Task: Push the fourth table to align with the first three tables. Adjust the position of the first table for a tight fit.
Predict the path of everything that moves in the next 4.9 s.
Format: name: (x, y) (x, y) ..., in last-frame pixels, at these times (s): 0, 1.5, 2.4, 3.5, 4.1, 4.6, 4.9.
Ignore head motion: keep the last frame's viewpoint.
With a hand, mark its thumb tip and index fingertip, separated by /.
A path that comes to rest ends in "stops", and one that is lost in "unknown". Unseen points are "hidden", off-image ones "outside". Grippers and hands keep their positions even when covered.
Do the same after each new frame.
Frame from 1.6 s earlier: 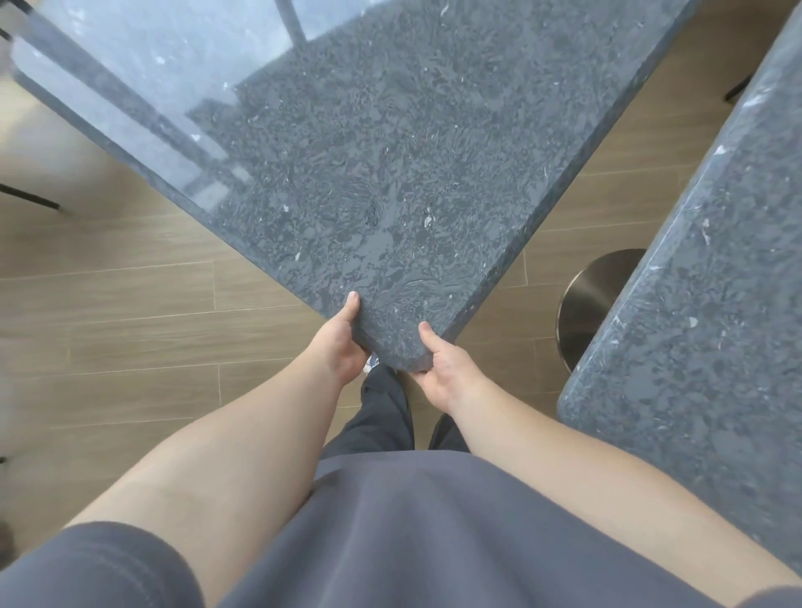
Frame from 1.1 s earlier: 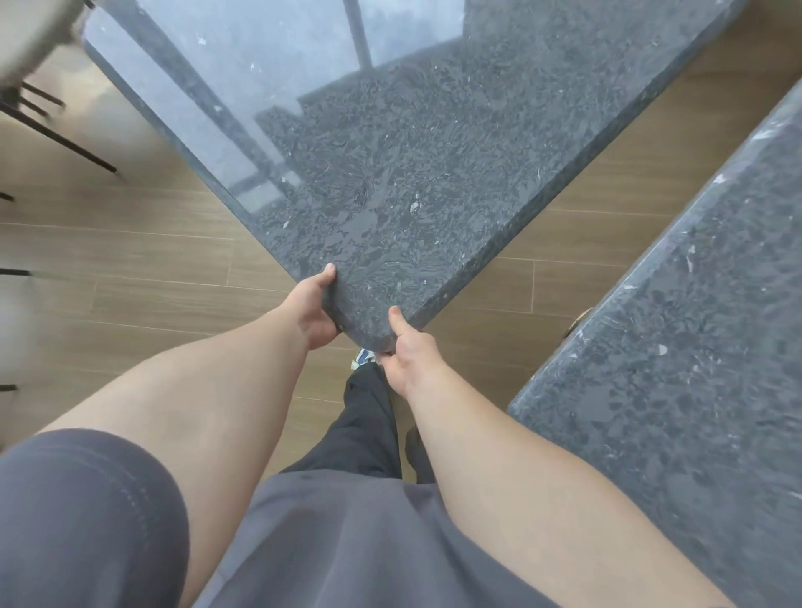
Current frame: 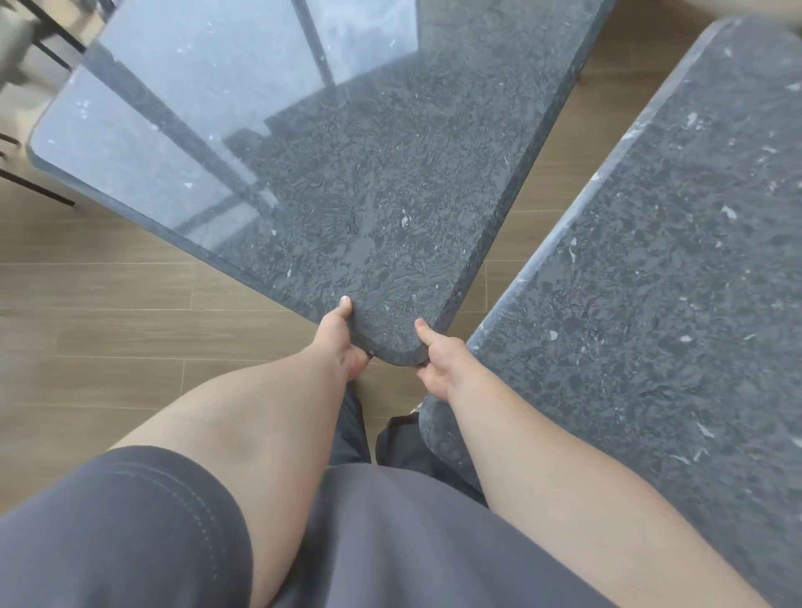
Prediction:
square grey stone-top table: (345, 132) (368, 59) stops
left hand: (351, 298)/(374, 309) (30, 322)/(37, 306) outside outside outside outside outside
right hand: (412, 321)/(408, 326) (174, 342)/(154, 310) outside outside outside outside outside

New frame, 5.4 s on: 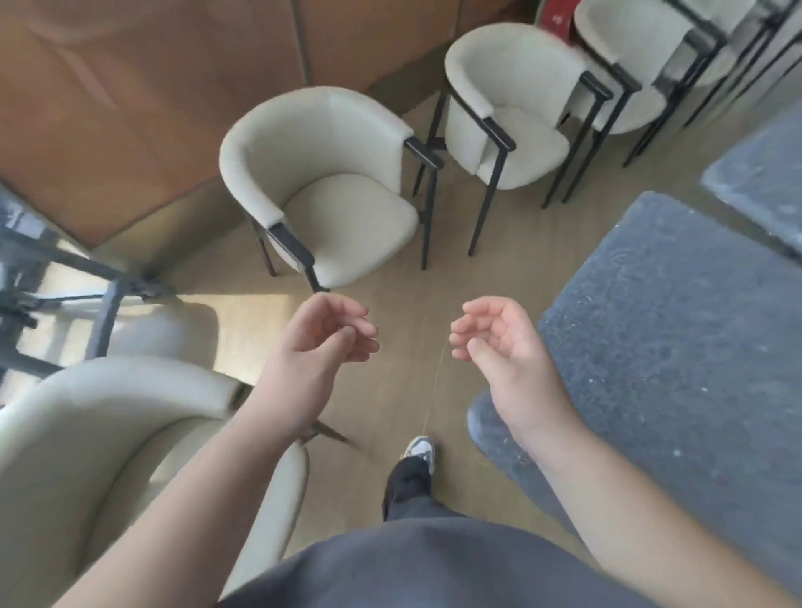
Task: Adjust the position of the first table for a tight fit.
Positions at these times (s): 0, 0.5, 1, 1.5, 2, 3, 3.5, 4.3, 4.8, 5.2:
left hand: (342, 334)/(359, 322) (466, 192)/(488, 184) (516, 153)/(535, 148) (531, 71)/(548, 63) (628, 52)/(650, 47) (750, 96)/(764, 98) (678, 168)/(682, 174) (654, 211)/(644, 219) (651, 213)/(642, 220) (662, 210)/(650, 219)
right hand: (476, 348)/(464, 317) (576, 245)/(579, 215) (593, 207)/(604, 179) (581, 132)/(595, 107) (671, 117)/(688, 91) (752, 124)/(773, 120) (649, 182)/(661, 185) (640, 228)/(634, 228) (643, 227)/(637, 228) (650, 223)/(643, 225)

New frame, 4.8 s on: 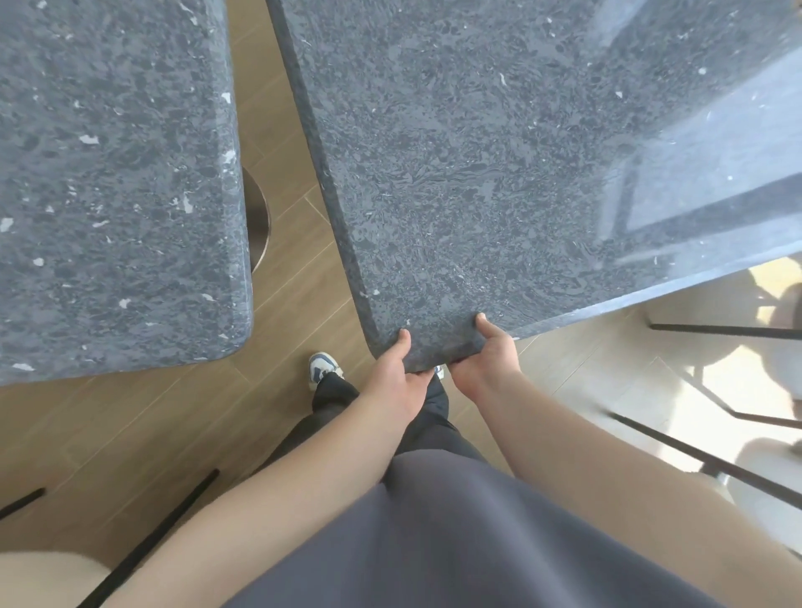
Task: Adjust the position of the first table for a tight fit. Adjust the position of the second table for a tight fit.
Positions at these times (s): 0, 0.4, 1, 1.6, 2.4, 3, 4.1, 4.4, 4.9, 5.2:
square grey stone-top table: (551, 125) (531, 126) (481, 114) (466, 116) (471, 116) (513, 75) stops
left hand: (410, 330)/(417, 329) (392, 325)/(397, 325) (320, 300)/(327, 307) (304, 292)/(313, 301) (297, 290)/(305, 302) (351, 343)/(360, 324) outside outside outside outside
right hand: (468, 313)/(452, 321) (449, 311)/(434, 320) (378, 299)/(367, 305) (364, 292)/(350, 298) (357, 294)/(339, 297) (463, 337)/(449, 323) outside outside outside outside

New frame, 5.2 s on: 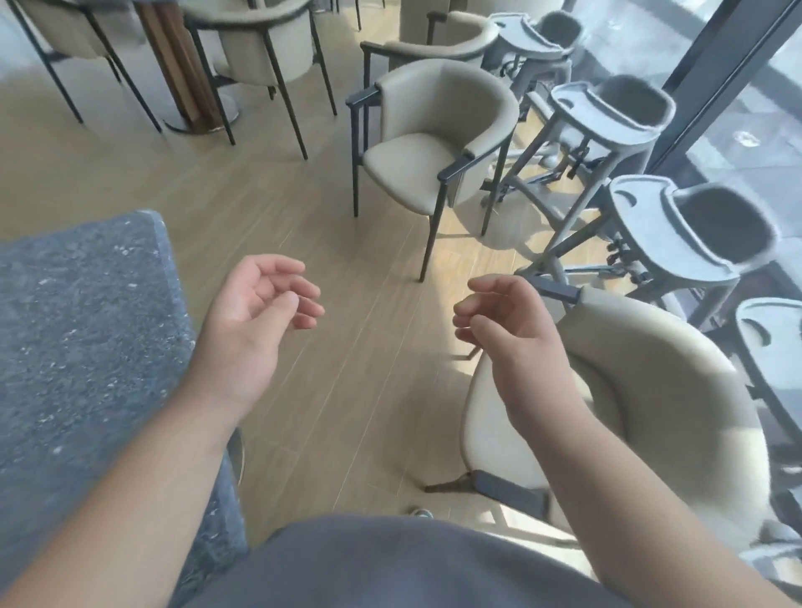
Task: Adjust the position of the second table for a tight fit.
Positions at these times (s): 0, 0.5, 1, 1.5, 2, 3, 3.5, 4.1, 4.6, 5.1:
left hand: (290, 298)/(302, 273) (296, 212)/(304, 189) (193, 46)/(199, 27) outside outside outside outside outside outside outside
right hand: (477, 326)/(469, 291) (431, 206)/(421, 177) (303, 42)/(293, 19) outside outside outside outside outside outside outside

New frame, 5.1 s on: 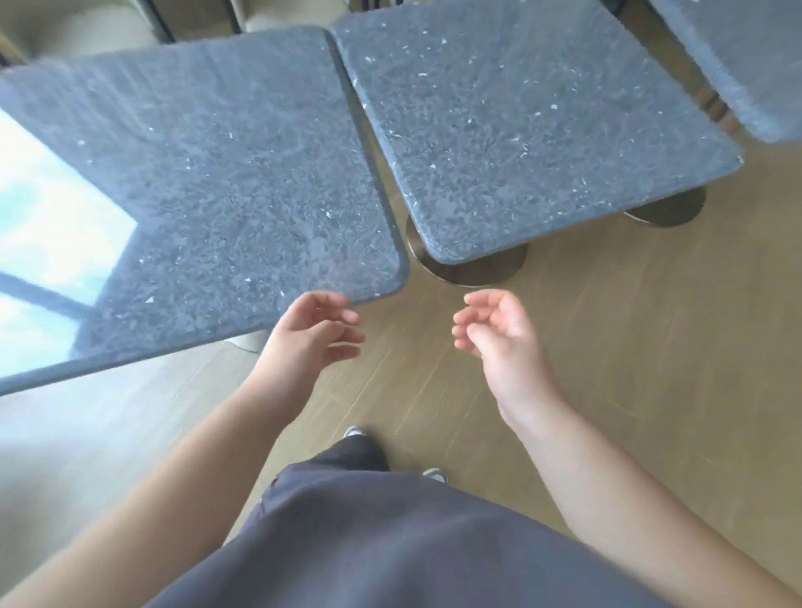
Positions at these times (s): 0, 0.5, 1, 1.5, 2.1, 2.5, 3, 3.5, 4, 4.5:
square grey stone-top table: (200, 188) (200, 188) (220, 176) (226, 184) (234, 189) (243, 191) (244, 192) (230, 194) (203, 182) (203, 182)
left hand: (340, 331)/(346, 308) (326, 304)/(335, 320) (303, 278)/(327, 286) (305, 283)/(319, 293) (310, 280)/(320, 292) (323, 272)/(332, 282) (330, 267)/(338, 277) (327, 265)/(339, 274) (326, 290)/(328, 308) (316, 233)/(328, 231)
right hand: (473, 333)/(464, 305) (393, 294)/(391, 297) (381, 257)/(372, 272) (379, 258)/(372, 272) (381, 258)/(374, 272) (393, 247)/(388, 264) (397, 241)/(392, 258) (397, 238)/(391, 257) (419, 263)/(412, 267) (437, 226)/(432, 218)

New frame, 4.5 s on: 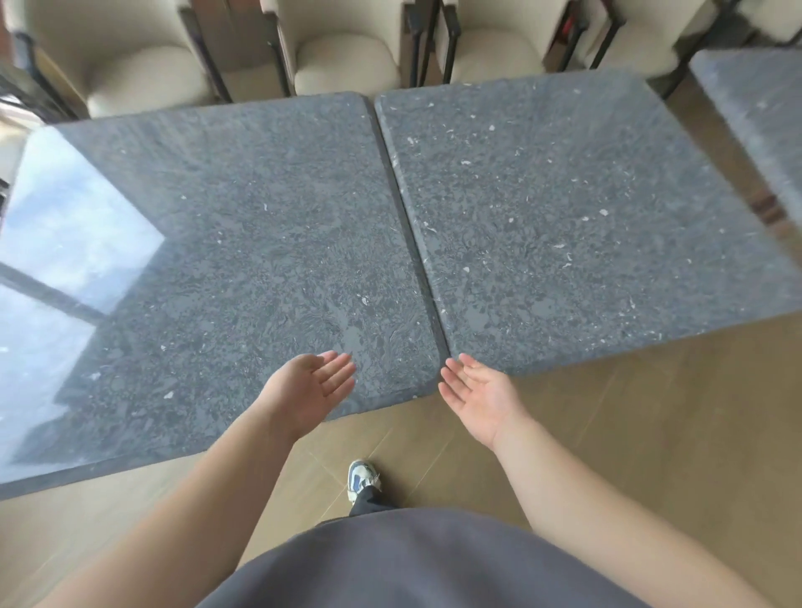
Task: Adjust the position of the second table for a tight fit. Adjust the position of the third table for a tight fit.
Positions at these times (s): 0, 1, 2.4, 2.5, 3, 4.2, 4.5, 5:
left hand: (324, 367)/(338, 360) (483, 392)/(480, 312) unknown
right hand: (461, 372)/(455, 356) (681, 345)/(713, 295) unknown

